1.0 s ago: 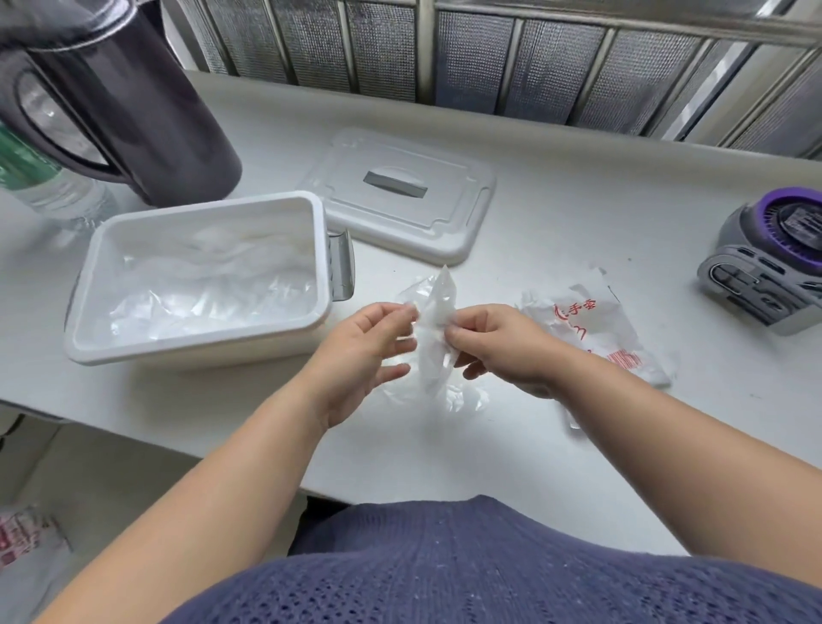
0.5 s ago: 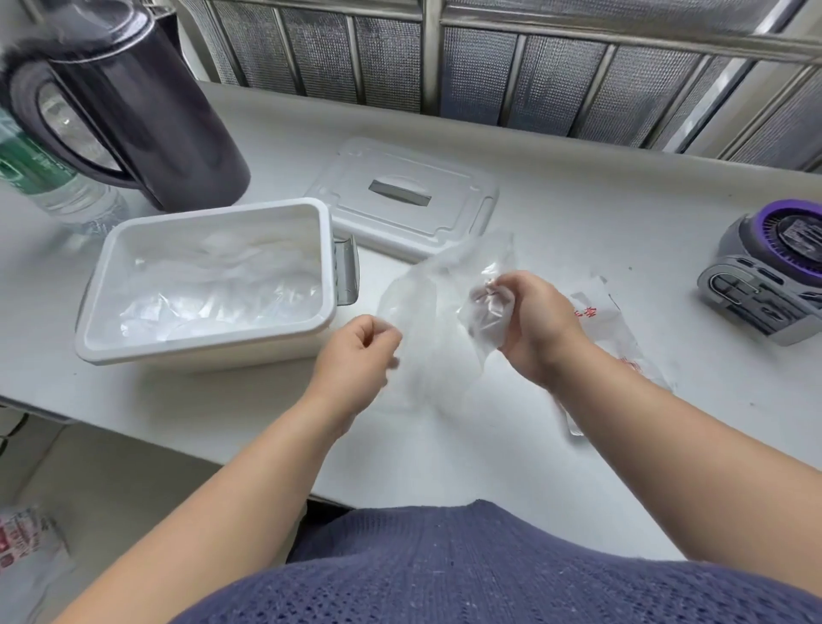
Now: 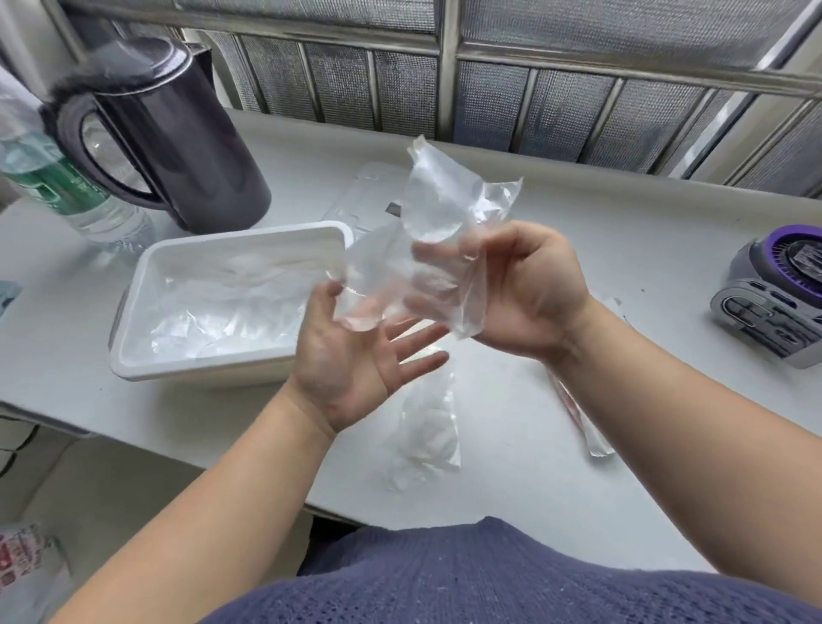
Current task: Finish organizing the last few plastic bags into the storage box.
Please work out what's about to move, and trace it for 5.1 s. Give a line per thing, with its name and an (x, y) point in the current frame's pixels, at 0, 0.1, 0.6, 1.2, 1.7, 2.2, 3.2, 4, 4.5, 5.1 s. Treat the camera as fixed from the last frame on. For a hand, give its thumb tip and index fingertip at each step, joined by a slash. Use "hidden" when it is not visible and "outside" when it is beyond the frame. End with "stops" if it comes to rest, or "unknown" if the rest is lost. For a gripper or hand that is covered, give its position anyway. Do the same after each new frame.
clear plastic bag: (430, 244) (405, 231) (277, 280) (190, 247) (239, 300) (282, 340) hidden hidden hidden hidden
clear plastic bag: (428, 427) (428, 427) (428, 427) (428, 427) (428, 427) (428, 427) (411, 399) (415, 385) (404, 274) (170, 173)
left hand: (362, 270)/(424, 281) (330, 254)/(370, 258) (154, 226)/(178, 221) (155, 249)/(152, 233) (216, 302)/(230, 274) (254, 355)/(287, 320) (427, 455)/(422, 400) (410, 346)/(425, 322) (355, 258)/(357, 208) (172, 200)/(158, 210)
right hand: (469, 245)/(472, 254) (446, 238)/(445, 243) (311, 251)/(305, 254) (246, 238)/(224, 237) (272, 229)/(292, 192) (303, 349)/(299, 294) (433, 415)/(433, 391) (431, 379)/(426, 379) (432, 239)/(400, 262) (190, 149)/(242, 202)

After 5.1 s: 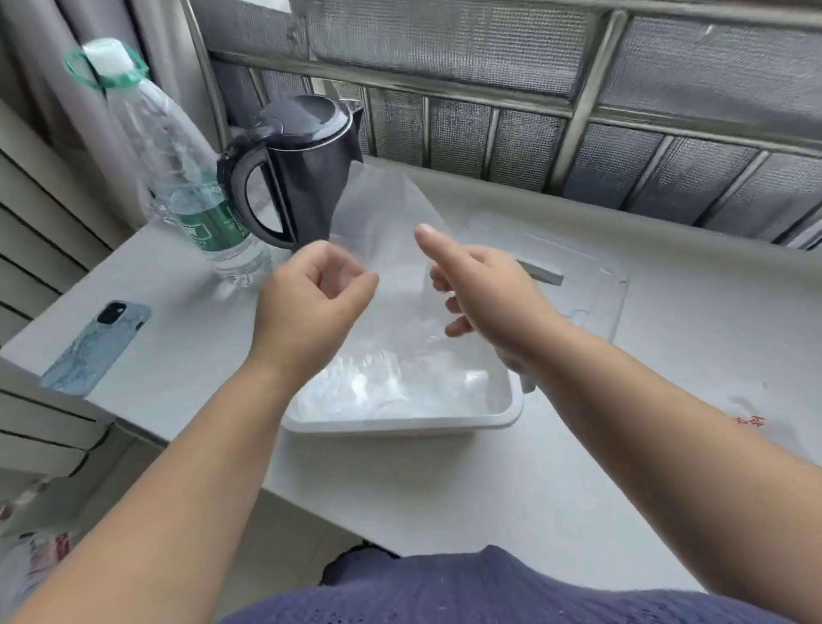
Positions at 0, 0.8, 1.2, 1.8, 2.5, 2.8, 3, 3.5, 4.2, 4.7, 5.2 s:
clear plastic bag: (392, 251) (350, 320) (417, 369) (396, 381) (375, 371) (379, 370) (391, 376) hidden hidden hidden hidden
white plastic storage box: (401, 360) (401, 360) (401, 360) (401, 360) (401, 360) (401, 360) (401, 360) (460, 349) (539, 334) stops
white bag with red print: (758, 425) (758, 425) (758, 425) (758, 425) (758, 425) (758, 425) (758, 425) (758, 425) (758, 425) (793, 461) (812, 472)
left hand: (377, 272)/(364, 280) (309, 295)/(322, 293) (397, 368)/(391, 356) (379, 394)/(377, 370) (412, 403)/(376, 435) (418, 415)/(381, 430) (358, 328)/(349, 318) (379, 317)/(358, 267) (446, 277)/(432, 244) (748, 440)/(785, 420) (717, 439)/(723, 434)
right hand: (413, 229)/(430, 272) (419, 322)/(412, 313) (447, 345)/(443, 341) (425, 416)/(417, 353) (413, 368)/(408, 332) (423, 364)/(412, 342) (442, 325)/(427, 304) (559, 375)/(549, 331) (694, 394)/(723, 371) (737, 452)/(729, 437) outside

